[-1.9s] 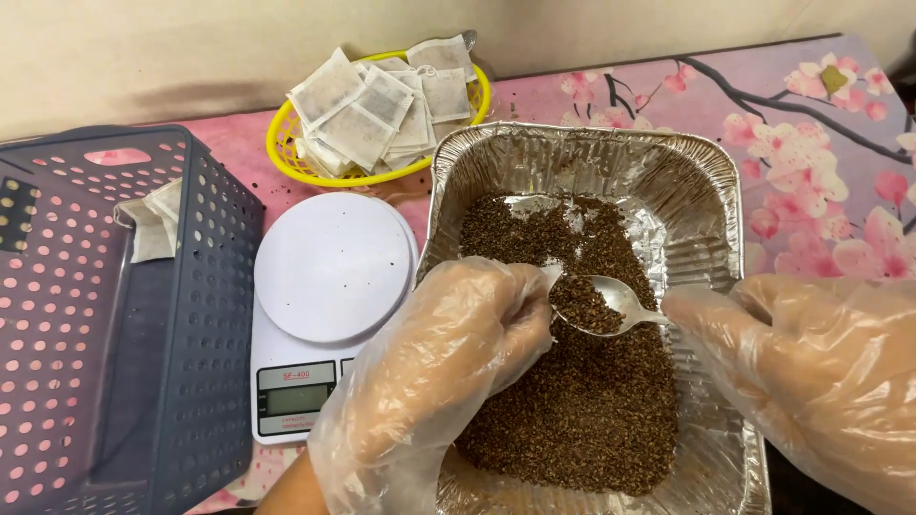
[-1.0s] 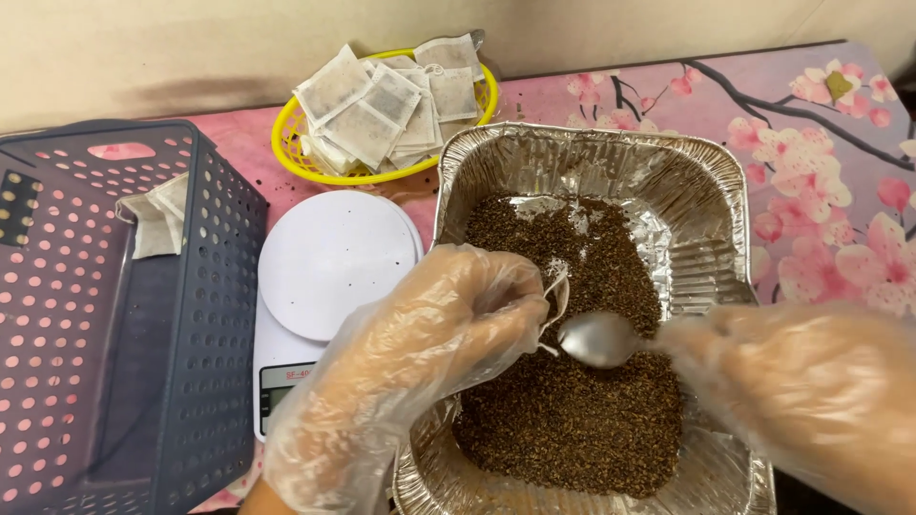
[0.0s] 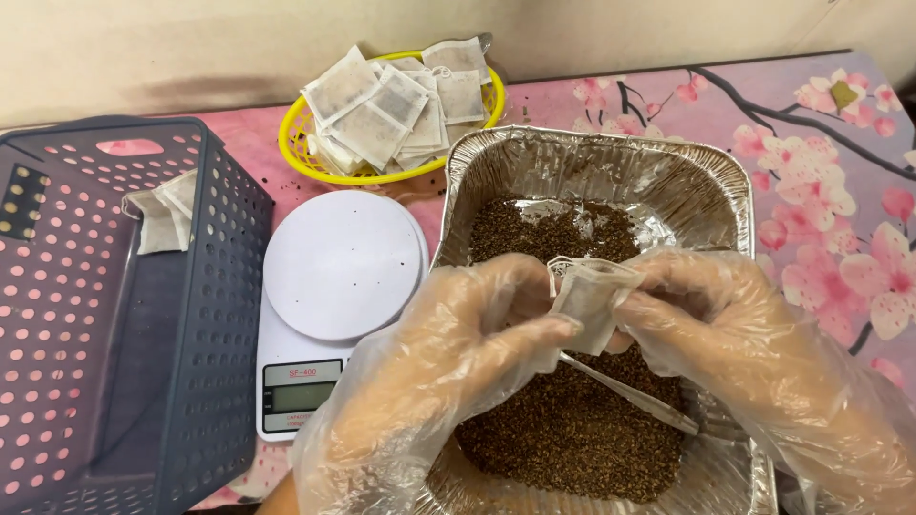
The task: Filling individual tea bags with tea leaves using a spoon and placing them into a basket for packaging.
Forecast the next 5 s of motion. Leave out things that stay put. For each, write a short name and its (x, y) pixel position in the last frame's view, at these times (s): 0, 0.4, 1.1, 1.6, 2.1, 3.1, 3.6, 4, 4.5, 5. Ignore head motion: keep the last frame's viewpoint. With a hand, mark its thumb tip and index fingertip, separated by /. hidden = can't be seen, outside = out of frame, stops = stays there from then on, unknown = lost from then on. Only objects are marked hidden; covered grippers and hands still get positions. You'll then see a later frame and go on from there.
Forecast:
white drawstring tea bag: (590, 305) (589, 340) (578, 365) (562, 359) (558, 354) (584, 314) (599, 296) (585, 310) (600, 307) (596, 315)
left hand: (568, 324)/(554, 340) (579, 336)/(549, 379) (574, 328)/(563, 398) (539, 338)/(556, 384) (544, 324)/(536, 377) (574, 332)/(585, 341) (560, 328)/(581, 320) (576, 337)/(595, 342) (601, 314)/(612, 322) (587, 306)/(595, 313)
right hand: (615, 301)/(594, 318) (599, 357)/(581, 306) (587, 321)/(564, 402) (585, 331)/(564, 420) (592, 320)/(587, 388) (620, 323)/(602, 261) (618, 308)/(602, 291) (619, 315)/(593, 294) (640, 305)/(617, 253) (613, 326)/(590, 313)

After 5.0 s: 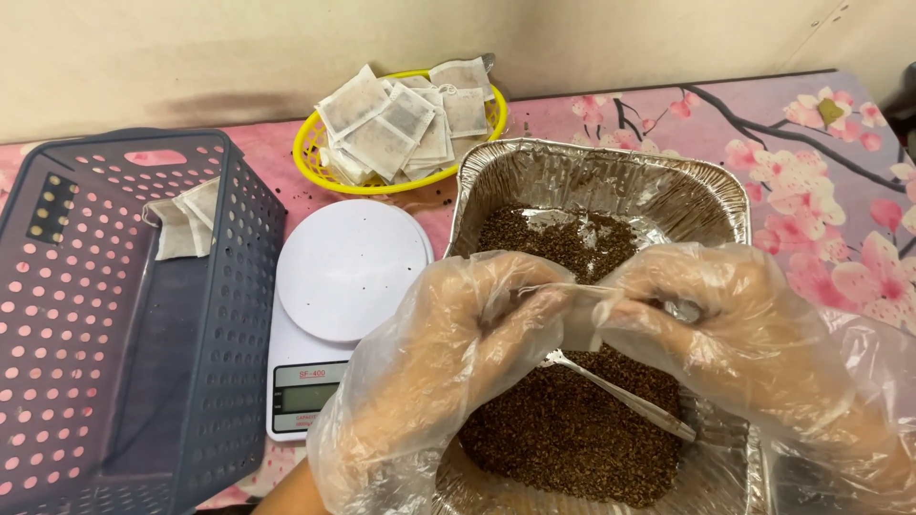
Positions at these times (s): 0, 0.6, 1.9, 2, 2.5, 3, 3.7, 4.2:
white drawstring tea bag: (580, 312) (515, 333) (191, 232) (194, 238) (205, 245) (195, 244) (180, 242) (180, 242)
white drawstring tea bag: (389, 130) (389, 130) (389, 130) (389, 130) (389, 130) (389, 130) (389, 131) (448, 81)
left hand: (567, 299)/(578, 309) (491, 353)/(517, 345) (231, 371)/(224, 338) (234, 383)/(219, 351) (266, 373)/(232, 306) (168, 277)/(172, 218) (333, 171)/(350, 189) (387, 205)/(387, 174)
right hand: (596, 322)/(576, 312) (535, 331)/(512, 282) (170, 194)/(154, 209) (177, 204)/(169, 220) (192, 200)/(201, 202) (342, 105)/(342, 99) (408, 104)/(415, 104) (472, 55)/(487, 60)

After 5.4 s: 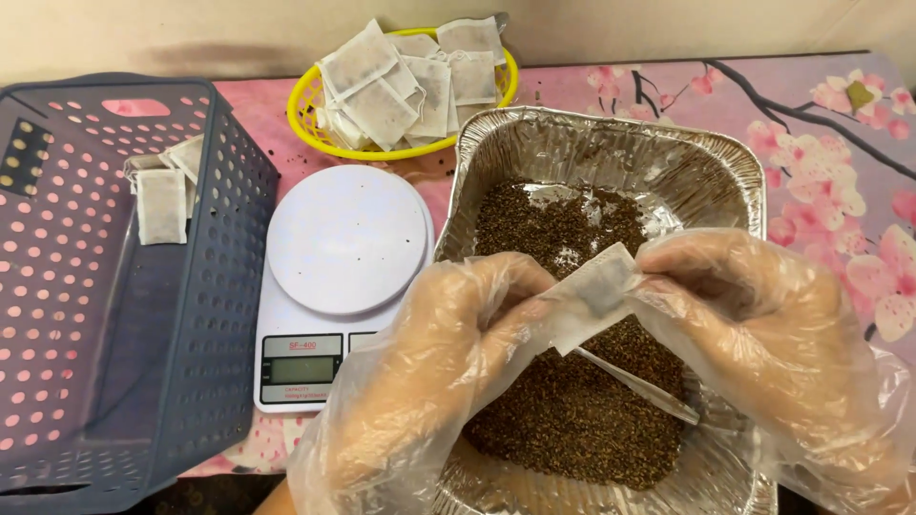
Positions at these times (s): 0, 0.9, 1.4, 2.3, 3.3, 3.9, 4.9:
white drawstring tea bag: (591, 298) (582, 315) (600, 269) (575, 284) (582, 321) (562, 292) (567, 299)
left hand: (561, 306)/(562, 335) (578, 301)/(578, 312) (578, 310)/(578, 258) (555, 311)/(553, 324) (575, 333)/(575, 343) (561, 310)/(577, 334) (578, 339)/(574, 360)
right hand: (638, 302)/(639, 271) (615, 311)/(604, 312) (611, 300)/(597, 272) (611, 307)/(602, 296) (587, 336)/(565, 317) (589, 333)/(563, 313) (597, 330)/(585, 325)

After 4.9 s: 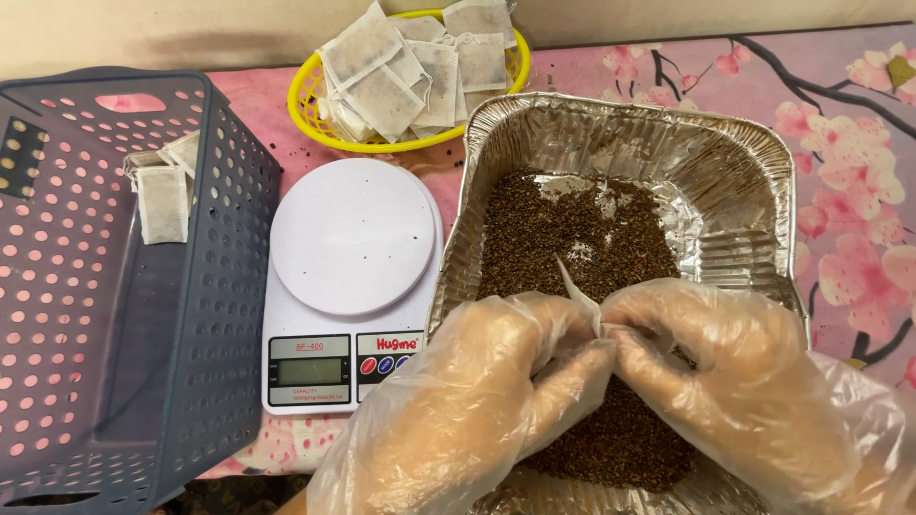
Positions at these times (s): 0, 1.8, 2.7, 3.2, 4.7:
metal spoon: hidden (600, 358) (674, 340) (692, 332) (699, 330)
white drawstring tea bag: (584, 303) (585, 258) (581, 267) (587, 274) (586, 286)
left hand: (599, 353)/(593, 373) (552, 296)/(534, 321) (558, 288)/(523, 316) (564, 305)/(535, 329) (571, 309)/(532, 344)
right hand: (616, 336)/(603, 330) (621, 360)/(647, 397) (727, 381)/(696, 346) (772, 379)/(709, 329) (762, 408)/(723, 312)

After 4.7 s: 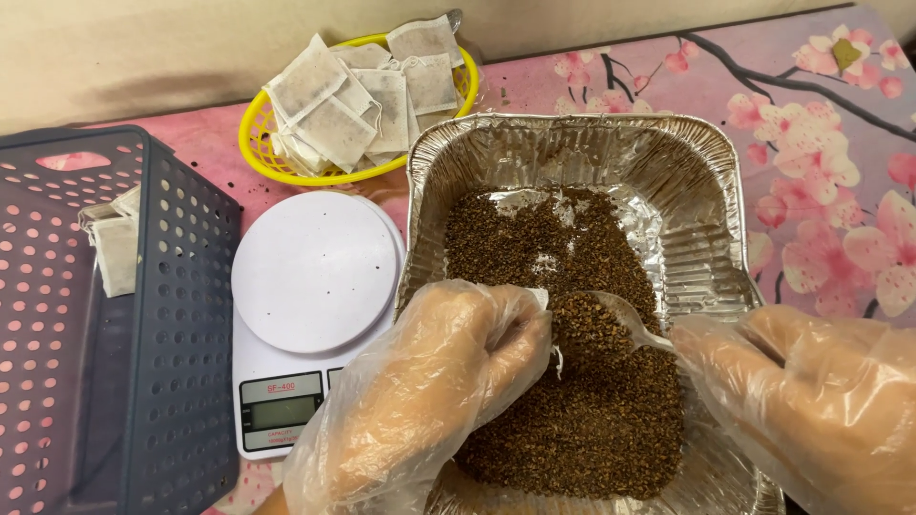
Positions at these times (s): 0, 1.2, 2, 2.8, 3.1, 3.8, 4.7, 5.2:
metal spoon: (655, 340) (605, 365) hidden (580, 364) (596, 360) (654, 355) (652, 359) (639, 347)
white drawstring tea bag: (541, 306) (546, 319) (559, 335) (529, 293) (515, 294) (540, 312) (544, 321) (547, 317)
left hand: (529, 330)/(492, 370) (527, 331)/(511, 374) (537, 354)/(535, 385) (511, 330)/(496, 361) (510, 321)/(495, 354) (539, 330)/(491, 369) (525, 346)/(489, 375) (525, 354)/(498, 381)
right hand: (730, 409)/(682, 317) (636, 373)/(629, 348) (562, 372)/(547, 282) (603, 352)/(619, 340) (626, 299)/(623, 321) (690, 367)/(718, 378) (706, 402)/(666, 325) (703, 365)/(663, 315)

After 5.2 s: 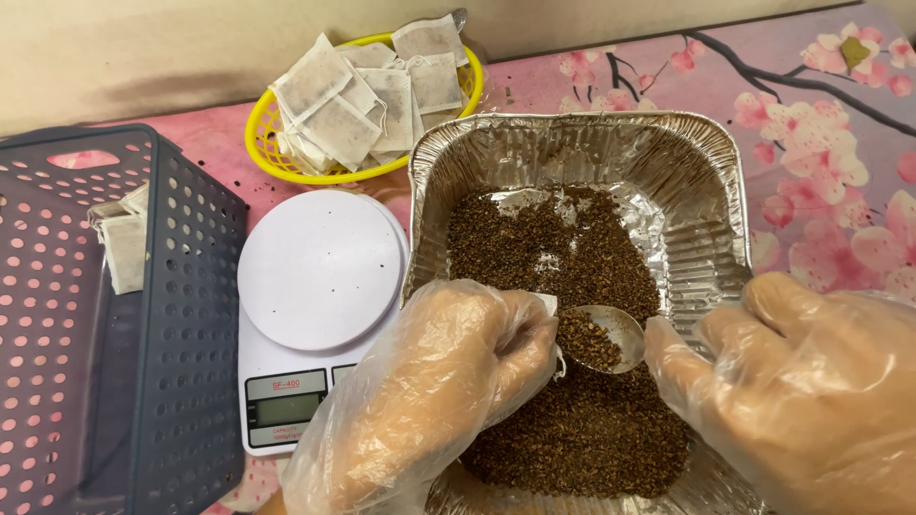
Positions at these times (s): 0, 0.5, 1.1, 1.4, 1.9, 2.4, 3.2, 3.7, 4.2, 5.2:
metal spoon: (641, 345) (642, 325) (631, 295) (585, 312) (579, 320) (579, 320) (579, 320) (591, 294) (597, 336) (634, 346)
white drawstring tea bag: (548, 313) (552, 313) (547, 320) (549, 336) (566, 339) (560, 333) (536, 327) (511, 297) (507, 298) (535, 316)
left hand: (526, 349)/(499, 376) (530, 340)/(498, 370) (523, 334)/(508, 374) (517, 344)/(499, 385) (532, 363)/(493, 396) (533, 353)/(505, 388) (519, 335)/(498, 380) (496, 331)/(476, 366) (497, 327)/(481, 359) (514, 338)/(490, 372)
right hand: (705, 363)/(665, 312) (681, 349)/(669, 300) (704, 333)/(672, 284) (644, 343)/(624, 323) (552, 384)/(542, 279) (559, 363)/(547, 272) (584, 356)/(579, 281) (650, 267)/(634, 276) (664, 355)/(609, 319) (776, 369)/(708, 336)

